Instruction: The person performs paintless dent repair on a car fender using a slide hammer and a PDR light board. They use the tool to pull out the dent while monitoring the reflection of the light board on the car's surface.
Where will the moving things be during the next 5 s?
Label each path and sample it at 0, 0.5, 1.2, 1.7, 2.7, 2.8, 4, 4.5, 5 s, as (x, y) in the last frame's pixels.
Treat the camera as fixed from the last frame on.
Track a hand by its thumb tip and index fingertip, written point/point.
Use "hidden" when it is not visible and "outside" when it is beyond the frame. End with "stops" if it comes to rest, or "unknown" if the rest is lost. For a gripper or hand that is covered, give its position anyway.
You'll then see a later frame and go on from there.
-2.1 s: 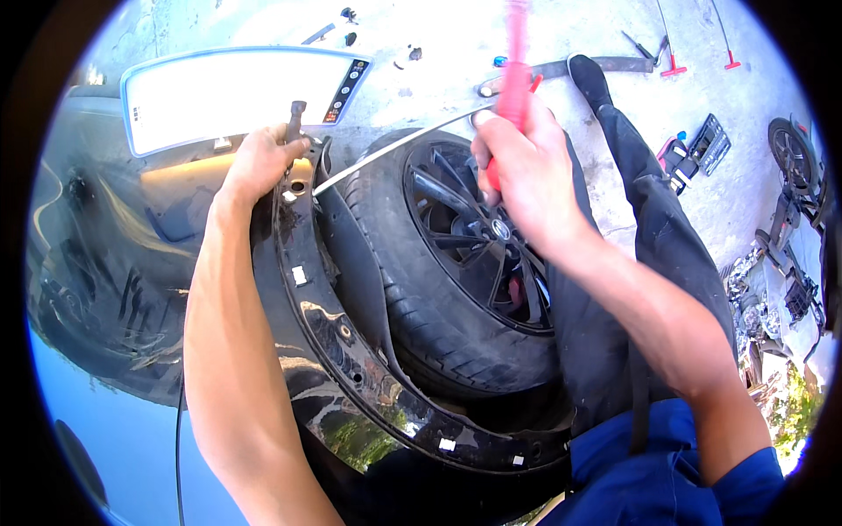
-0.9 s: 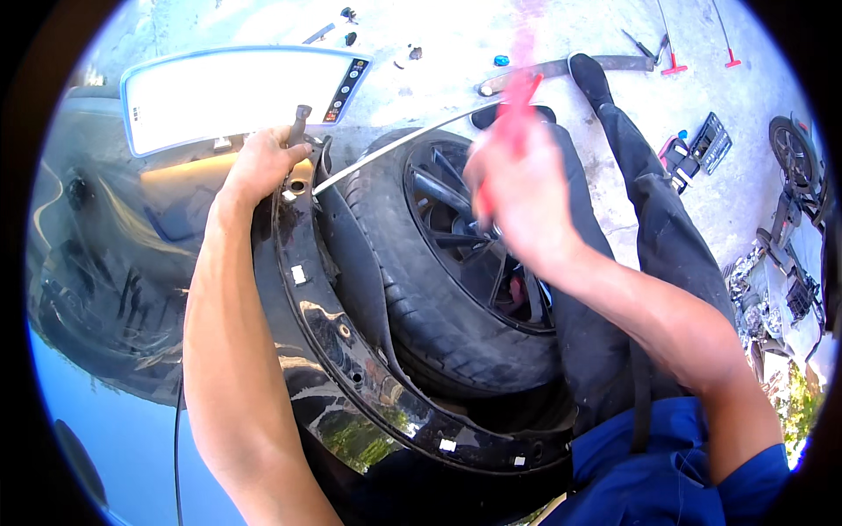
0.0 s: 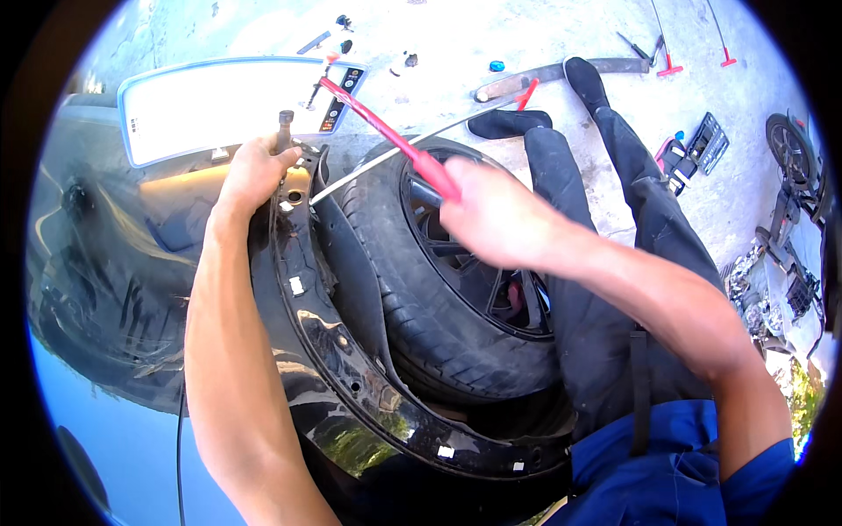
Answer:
red-handled dent hammer: (392, 137) (501, 64) (506, 90) (564, 99) (516, 143) (582, 118) (599, 91) (525, 160) (434, 147)
black tap-down punch: (283, 137) (288, 133) (285, 123) (223, 153) (260, 155) (267, 149) (271, 167) (275, 161) (268, 165)
left hand: (297, 147)/(286, 151) (303, 148)/(290, 152) (307, 139)/(290, 149) (246, 160)/(236, 166) (277, 171)/(269, 164) (279, 171)/(272, 162) (283, 191)/(276, 186) (286, 182)/(275, 181) (280, 181)/(273, 182)
right hand: (453, 188)/(458, 179) (474, 138)/(472, 134) (494, 165)/(498, 164) (558, 169)/(557, 169) (519, 227)/(520, 204) (525, 209)/(526, 191) (537, 167)/(527, 165) (517, 218)/(513, 209) (507, 222)/(497, 191)

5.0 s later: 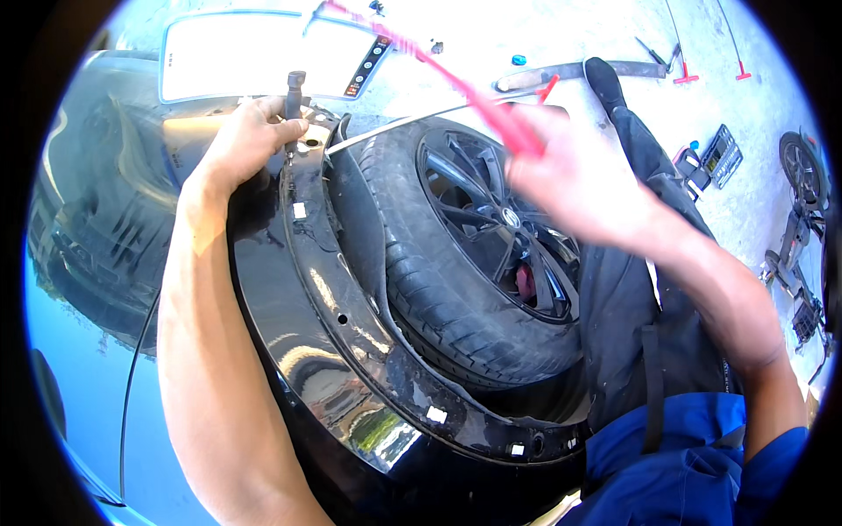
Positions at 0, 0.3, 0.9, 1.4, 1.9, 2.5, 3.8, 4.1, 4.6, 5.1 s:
red-handled dent hammer: (454, 82) (459, 130) (589, 14) (573, 45) (445, 87) (567, 38) (560, 27) (484, 61) (597, 68) (520, 138)
black tap-down punch: (292, 104) (300, 104) (292, 101) (302, 100) (297, 100) (306, 97) (294, 101) (297, 104) (319, 107) (289, 82)
left hand: (301, 118)/(294, 123) (306, 118)/(299, 115) (308, 110)/(297, 114) (311, 113)/(301, 112) (310, 110)/(298, 113) (315, 110)/(302, 109) (311, 113)/(305, 118) (313, 116)/(305, 121) (328, 115)/(319, 120) (309, 83)/(296, 89)
right hand: (522, 154)/(513, 132) (517, 155)/(515, 148) (548, 63)/(545, 78) (530, 121)/(527, 117) (515, 160)/(517, 146) (527, 118)/(523, 117) (545, 104)/(548, 108) (528, 151)/(525, 140) (548, 147)/(550, 138) (563, 199)/(573, 201)

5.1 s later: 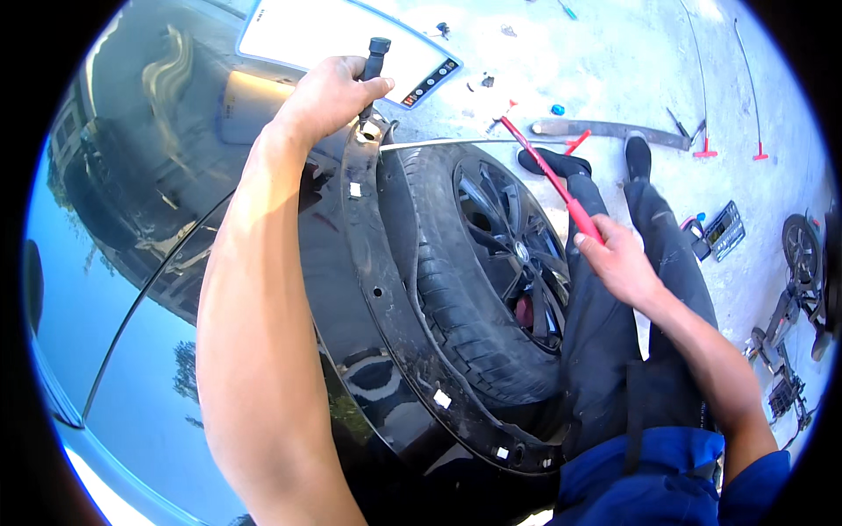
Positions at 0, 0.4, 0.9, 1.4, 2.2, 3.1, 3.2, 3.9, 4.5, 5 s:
red-handled dent hammer: (551, 178) (535, 170) (482, 192) (470, 183) (541, 199) (448, 166) (463, 156) (454, 159) (491, 184) (460, 187)
black tap-down punch: (371, 74) (224, 93) (67, 354) (76, 439) (97, 468) (100, 479) (106, 480) (101, 481) (98, 476) hidden
left hand: (391, 80)/(372, 82) (258, 109)/(208, 141) (94, 356)/(107, 366) (98, 430)/(108, 419) (126, 465)/(128, 439) (128, 472)/(131, 452) (130, 473)/(133, 453) (127, 470)/(133, 453) (125, 470)/(127, 445) (134, 493)/(120, 452)
right hand: (578, 236)/(585, 241) (555, 253)/(556, 248) (523, 256)/(512, 246) (494, 254)/(490, 235) (514, 214)/(510, 207) (480, 200)/(485, 215) (477, 200)/(484, 214) (494, 219)/(504, 231) (494, 237)/(496, 249) (497, 244)/(506, 253)

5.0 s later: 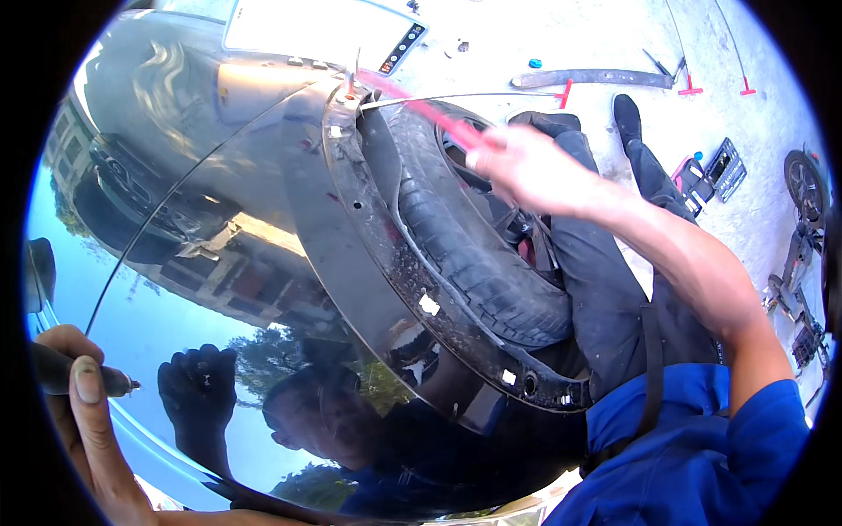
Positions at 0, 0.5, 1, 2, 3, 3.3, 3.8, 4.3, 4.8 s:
red-handled dent hammer: (428, 112) (528, 57) (438, 128) (487, 74) (506, 77) (485, 85) (417, 141) (464, 72) (424, 124)
black tap-down punch: (72, 376) (80, 381) (66, 372) (69, 365) hidden hidden hidden (80, 358) (68, 357)
right hand: (469, 155)/(483, 169) (510, 82)/(500, 107) (452, 170)/(463, 182) (471, 102)/(466, 133) (489, 117)/(481, 133) (477, 140)/(476, 160) (463, 195)/(476, 200) (462, 126)/(466, 147) (455, 158)/(469, 166)

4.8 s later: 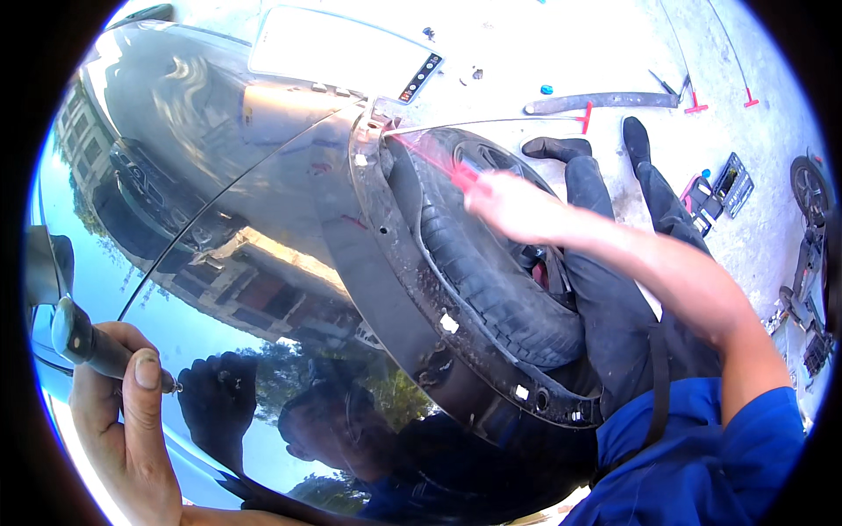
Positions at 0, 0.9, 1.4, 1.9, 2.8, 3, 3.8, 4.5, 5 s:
red-handled dent hammer: (441, 160) (458, 128) (472, 113) (433, 145) (498, 111) (457, 128) (489, 94) (454, 120) (434, 144)
black tap-down punch: (111, 354) (127, 357) (122, 360) (125, 360) (131, 360) (128, 359) (153, 348) (313, 332) (335, 320)
left hand: (139, 339)/(148, 335) (158, 339)/(164, 347) (153, 342)/(161, 346) (158, 344)/(163, 345) (160, 351)/(165, 349) (162, 343)/(166, 345) (189, 333)/(186, 356) (333, 351)/(281, 361) (358, 360)/(308, 372)
right hand: (470, 192)/(483, 199) (503, 173)/(497, 160) (497, 166)/(484, 150) (480, 171)/(475, 164) (505, 152)/(491, 145) (486, 154)/(478, 155) (500, 151)/(490, 154) (468, 187)/(464, 191) (478, 184)/(478, 192)

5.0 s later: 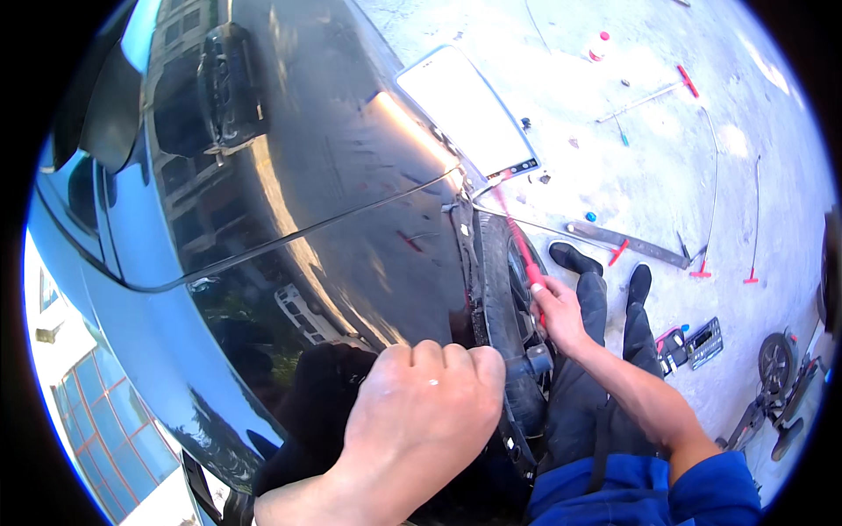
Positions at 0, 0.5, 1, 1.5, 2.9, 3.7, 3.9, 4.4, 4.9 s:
red-handled dent hammer: (518, 239) (513, 255) (610, 256) (665, 329) (529, 213) (507, 231) (500, 233) (514, 215) (521, 215)
black tap-down punch: (482, 359) (504, 357) (391, 258) (339, 249) (261, 78) (243, 78) (247, 82) (249, 88) (250, 94)
left hand: (475, 387)/(455, 387) (472, 374)/(456, 378) (399, 282)/(355, 296) (351, 269)/(308, 291) (281, 78)/(244, 105) (262, 79)/(213, 116) (266, 81)/(216, 118) (269, 88)/(221, 121) (272, 91)/(222, 124)
right hand: (536, 285)/(529, 289) (523, 302)/(521, 304) (610, 287)/(608, 294) (661, 343)/(658, 348) (511, 290)/(514, 297) (505, 292)/(510, 300) (503, 293)/(506, 301) (501, 289)/(503, 297) (507, 286)/(508, 292)

